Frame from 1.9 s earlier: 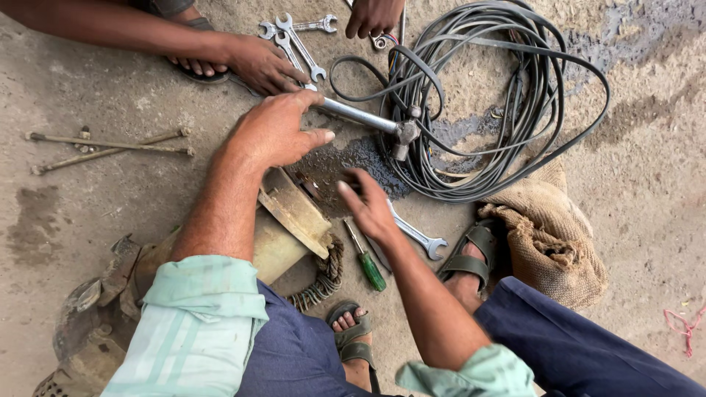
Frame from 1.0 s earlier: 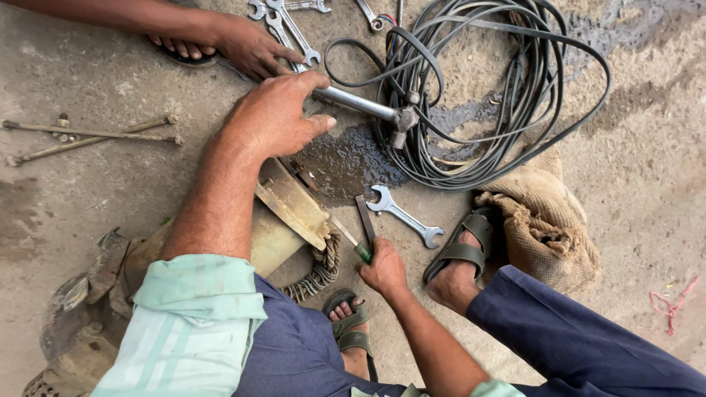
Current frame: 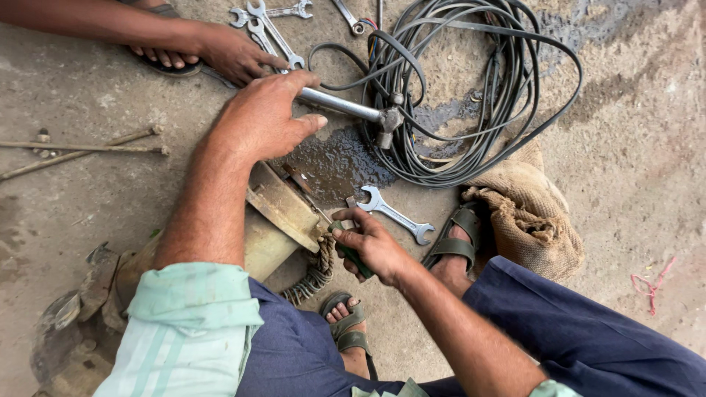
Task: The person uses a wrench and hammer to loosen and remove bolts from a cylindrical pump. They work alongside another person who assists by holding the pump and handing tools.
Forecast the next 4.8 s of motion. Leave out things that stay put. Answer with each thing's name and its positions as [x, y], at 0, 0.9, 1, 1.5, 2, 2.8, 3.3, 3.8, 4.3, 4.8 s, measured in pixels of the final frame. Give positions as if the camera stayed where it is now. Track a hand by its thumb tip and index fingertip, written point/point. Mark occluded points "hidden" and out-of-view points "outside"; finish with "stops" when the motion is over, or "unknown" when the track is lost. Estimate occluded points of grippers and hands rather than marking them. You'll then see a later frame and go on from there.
large open-ended wrench: [395, 215] [395, 215] [395, 215] [395, 215] [395, 215] [362, 216] [358, 221] [356, 215] [287, 205] [282, 207]
left hand: [317, 127]/[309, 83] [279, 143]/[270, 104] [277, 141]/[270, 100] [271, 146]/[264, 103] [268, 144]/[262, 100] [262, 141]/[256, 99] [267, 140]/[263, 97] [270, 140]/[263, 97] [273, 139]/[267, 97] [283, 137]/[277, 98]
right hand: [332, 232]/[331, 220] [282, 187]/[288, 168] [255, 178]/[258, 159] [243, 173]/[265, 179] [350, 249]/[357, 240] [374, 235]/[381, 227] [367, 241]/[375, 228] [364, 238]/[369, 227] [326, 231]/[321, 218] [325, 227]/[324, 221]

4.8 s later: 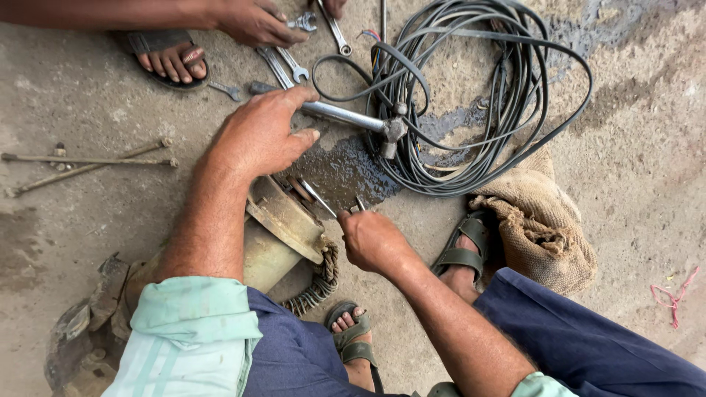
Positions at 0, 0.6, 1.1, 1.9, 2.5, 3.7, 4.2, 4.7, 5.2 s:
flat dark metal bar: [369, 229] [369, 229] [367, 243] [364, 264] hidden [265, 187] [271, 182] [271, 176] [281, 188]
left hand: [315, 139]/[309, 98] [344, 290]/[341, 282] [380, 251]/[369, 247] [309, 258]/[307, 256] [259, 192]/[253, 188] [267, 164]/[263, 134] [284, 166]/[246, 113] [282, 158]/[251, 109] [298, 170]/[274, 130]
right hand: [353, 233]/[351, 227] [346, 222]/[348, 214] [337, 225]/[338, 215] [330, 221]/[323, 207] [330, 214]/[320, 198] [330, 216]/[321, 193] [332, 226]/[343, 205] [350, 185]/[362, 185] [354, 237]/[342, 211]

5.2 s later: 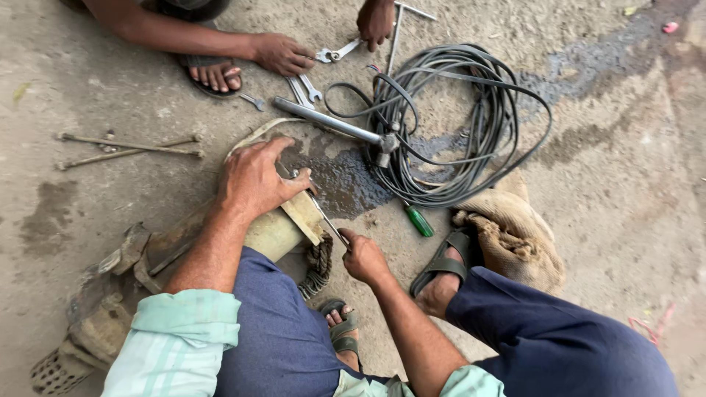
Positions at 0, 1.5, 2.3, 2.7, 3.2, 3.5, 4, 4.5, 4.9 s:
large open-ended wrench: [330, 223] [336, 190] [351, 238] [387, 203] [308, 170] [313, 175] [324, 160] [322, 189] [313, 173]
flat dark metal bar: [296, 174] [295, 151] [300, 148] [277, 143] hidden hidden hidden hidden hidden
left hand: [307, 176]/[291, 142] [306, 159]/[282, 114] [312, 158]/[283, 126] [295, 150]/[242, 130] [262, 142]/[186, 121] [260, 144]/[208, 143] [259, 146]/[198, 133] [271, 154]/[197, 136] [284, 152]/[216, 135]
right hand: [349, 251]/[340, 227] [356, 211]/[351, 205] [363, 263]/[361, 245] [402, 225]/[400, 210] [318, 201]/[312, 174] [320, 204]/[314, 180] [339, 199]/[333, 167] [347, 208]/[330, 191] [331, 185]/[327, 180]

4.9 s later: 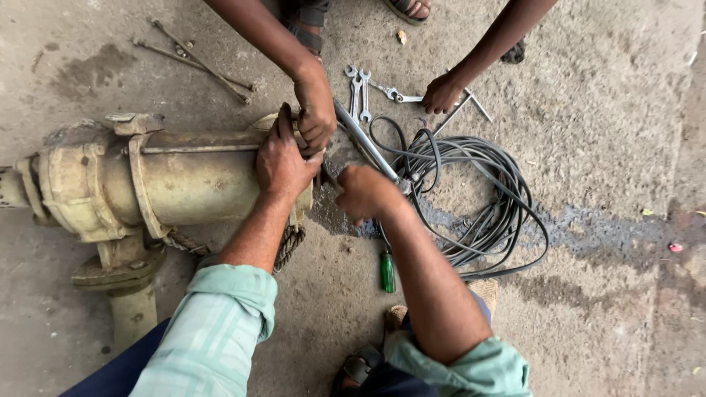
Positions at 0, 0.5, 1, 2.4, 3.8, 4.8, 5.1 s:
large open-ended wrench: [334, 183] [339, 204] [358, 222] [365, 224] [356, 233] [362, 255] [358, 248]
left hand: [323, 151]/[282, 103] [335, 201]/[343, 183] [328, 221]/[326, 221] [327, 236]/[321, 226] [325, 234]/[319, 224] stops
right hand: [344, 200]/[342, 195] [344, 233]/[352, 216] [379, 174]/[381, 175] [370, 243]/[376, 230] [346, 254]/[363, 246] [356, 270]/[361, 270] [352, 261]/[354, 260]

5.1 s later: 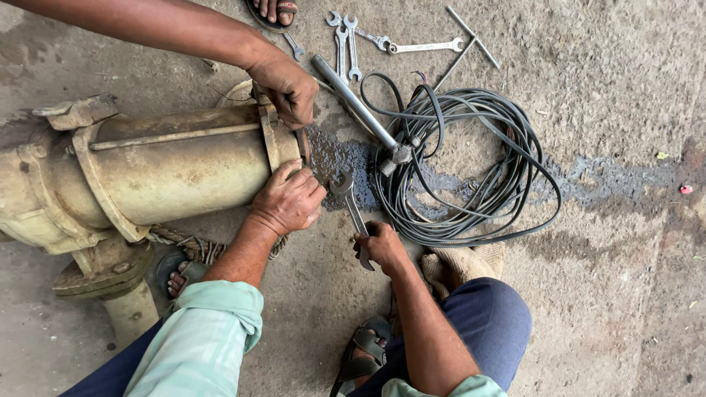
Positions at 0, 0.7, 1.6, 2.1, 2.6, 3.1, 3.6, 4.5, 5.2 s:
large open-ended wrench: [356, 218] [334, 174] [327, 171] [334, 190] [337, 189] [332, 178] [331, 185] [329, 191] [337, 190]
steel-handled ball-peen hammer: [370, 120] [370, 120] [370, 120] [366, 114] [374, 115] [419, 200] [504, 197] [534, 199] [409, 237]
left hand: [318, 207]/[314, 194] [321, 208]/[314, 194] [323, 197]/[319, 185] [332, 181]/[334, 175] [330, 181]/[335, 174] [327, 176]/[331, 171] [328, 176]/[329, 174] [333, 182]/[323, 174] [335, 184]/[326, 176]
right hand: [351, 232]/[354, 231] [357, 199]/[351, 190] [337, 199]/[334, 191] [379, 143]/[378, 134] [399, 155]/[376, 153] [414, 207]/[413, 194] [496, 179]/[480, 172] [514, 202]/[523, 191] [408, 234]/[405, 227]

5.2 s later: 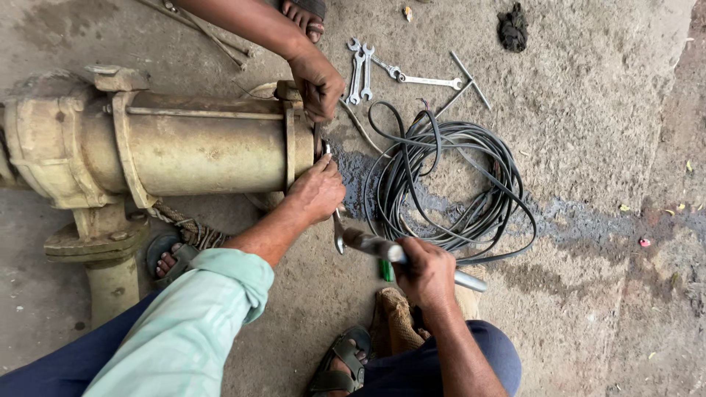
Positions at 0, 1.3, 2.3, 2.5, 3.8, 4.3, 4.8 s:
large open-ended wrench: [334, 204] [342, 202] [308, 220] [324, 230] [329, 194] [339, 198] [335, 199]
steel-handled ball-peen hammer: [399, 254] [568, 277] [425, 265] [426, 249] [430, 232] [422, 245] [412, 265]
left hand: [334, 198]/[326, 190] [346, 188]/[339, 191] [321, 233]/[315, 229] [324, 250]/[328, 251] [333, 219]/[331, 217] [343, 217]/[348, 213] [336, 221]/[344, 215]
right hand: [399, 251]/[397, 243] [611, 296]/[630, 288] [413, 252]/[412, 242] [406, 241]/[408, 229] [419, 238]/[427, 224] [416, 247]/[420, 229] [404, 263]/[404, 251]

